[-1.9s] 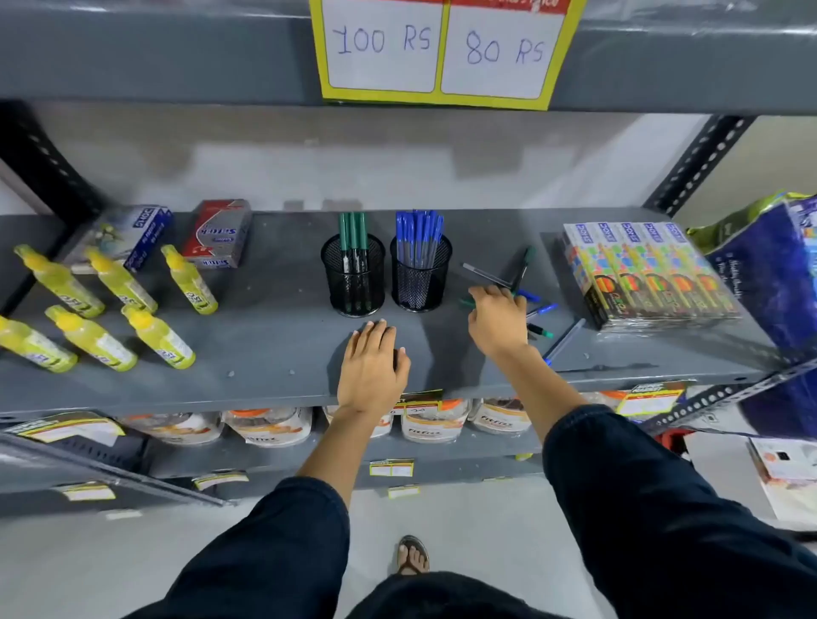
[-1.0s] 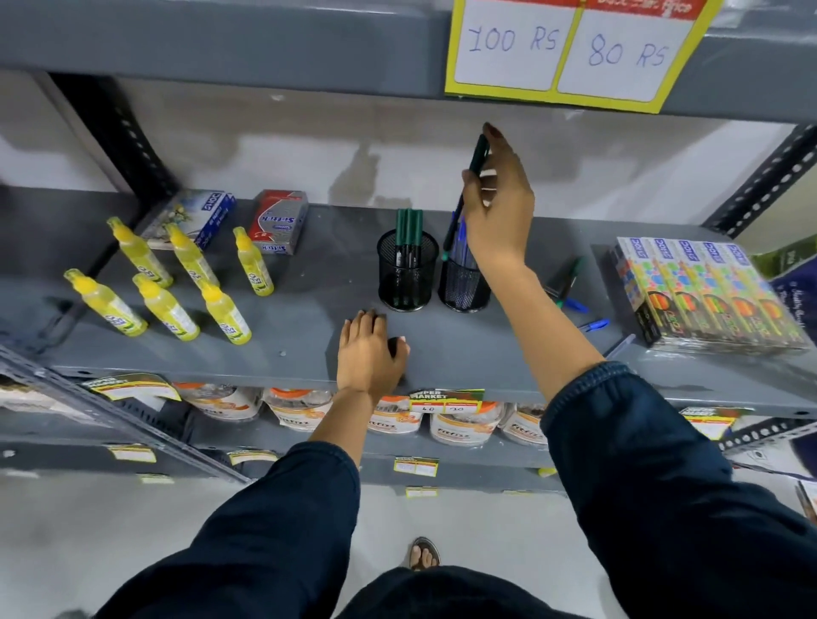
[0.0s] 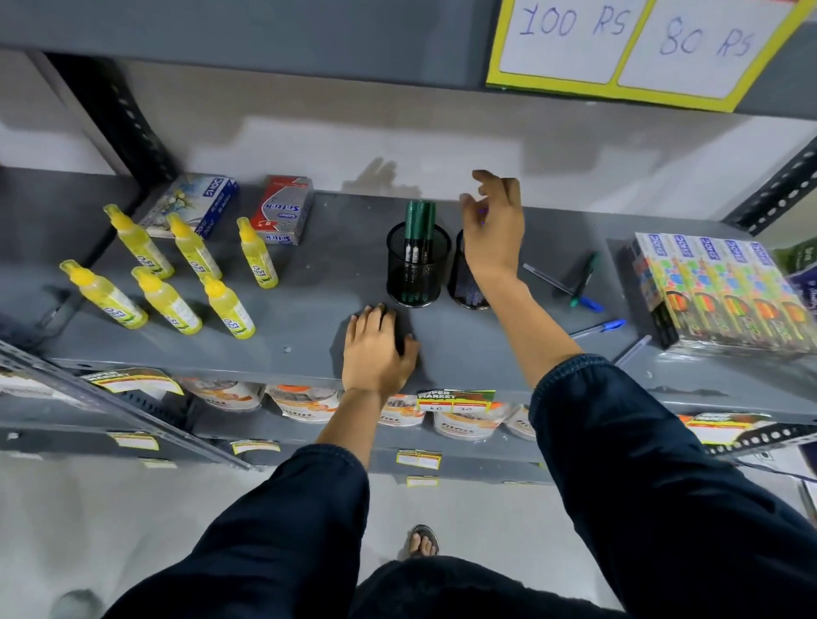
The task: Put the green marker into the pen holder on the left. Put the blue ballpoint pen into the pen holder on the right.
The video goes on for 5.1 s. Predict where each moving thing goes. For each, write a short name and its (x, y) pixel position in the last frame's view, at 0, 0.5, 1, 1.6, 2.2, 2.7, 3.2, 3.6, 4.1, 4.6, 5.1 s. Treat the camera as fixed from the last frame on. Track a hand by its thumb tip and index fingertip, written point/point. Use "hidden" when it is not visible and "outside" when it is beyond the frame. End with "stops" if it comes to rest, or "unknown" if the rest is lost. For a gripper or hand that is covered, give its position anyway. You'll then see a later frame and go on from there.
green marker: (583, 279) (583, 279) (586, 278) (586, 276) (551, 197) (434, 207) (422, 240) hidden hidden hidden hidden
blue ballpoint pen: (594, 331) (594, 331) (594, 331) (594, 331) (594, 331) (594, 331) (594, 331) (594, 331) (586, 342) (566, 347) (568, 192)
left hand: (407, 336)/(388, 316) (424, 330)/(388, 305) (426, 325)/(389, 301) (429, 322)/(389, 301) (416, 324)/(384, 301) (409, 325)/(378, 303) (407, 326)/(380, 305) (415, 328)/(391, 309) (483, 339)/(457, 309) (483, 339)/(457, 311) (481, 344)/(455, 317)
right hand: (470, 198)/(474, 176) (573, 280)/(584, 276) (591, 268)/(607, 268) (596, 267)/(605, 253) (554, 192)/(599, 134) (436, 207)/(444, 157) (420, 222)/(427, 182) (538, 221)/(535, 206) (566, 321)/(578, 330) (570, 331)/(571, 312) (562, 180)/(582, 122)

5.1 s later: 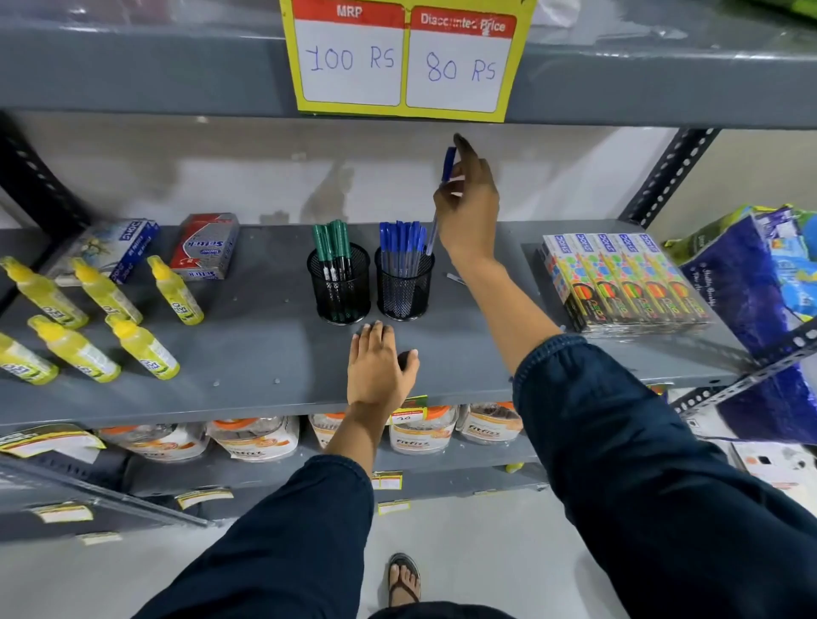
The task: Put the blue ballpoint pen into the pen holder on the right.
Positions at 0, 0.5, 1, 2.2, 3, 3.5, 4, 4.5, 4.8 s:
blue ballpoint pen: (439, 200) (406, 254) hidden hidden hidden hidden hidden hidden hidden
blue ballpoint pen: (521, 348) (521, 348) (521, 348) (470, 254) (393, 259) hidden hidden hidden hidden
blue ballpoint pen: (475, 287) (475, 287) (475, 287) (475, 287) (475, 287) (477, 289) (477, 286) (464, 205) (426, 238)
right hand: (453, 193)/(461, 141) (420, 244)/(415, 211) (489, 278)/(471, 268) (488, 217)/(490, 197) (403, 233)/(404, 214) (485, 302)/(504, 274) (512, 300)/(501, 303) (497, 184)/(495, 161) (443, 206)/(438, 181)

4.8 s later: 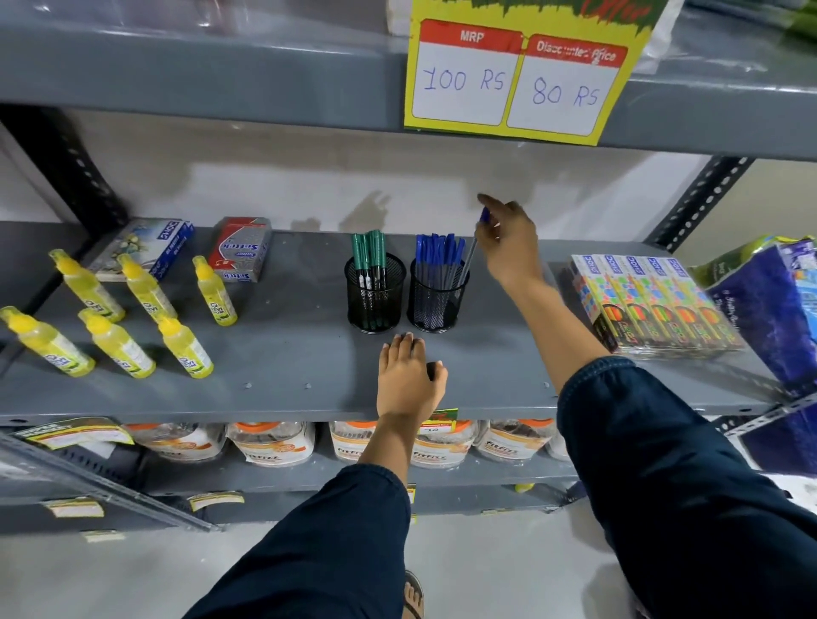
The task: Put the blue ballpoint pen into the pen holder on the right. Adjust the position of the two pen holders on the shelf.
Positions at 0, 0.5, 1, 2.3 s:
blue ballpoint pen: (471, 253) (442, 272) hidden hidden
black mesh holder with green markers: (374, 292) (374, 292) (377, 288) (381, 343)
black mesh holder with blue pens: (437, 294) (437, 294) (438, 294) (444, 350)
left hand: (431, 367)/(415, 348) (432, 370)/(416, 352) (419, 295)/(376, 259) (401, 341)/(352, 295)
right hand: (486, 222)/(481, 197) (446, 259)/(446, 242) (428, 273)/(472, 236) (432, 352)/(469, 307)

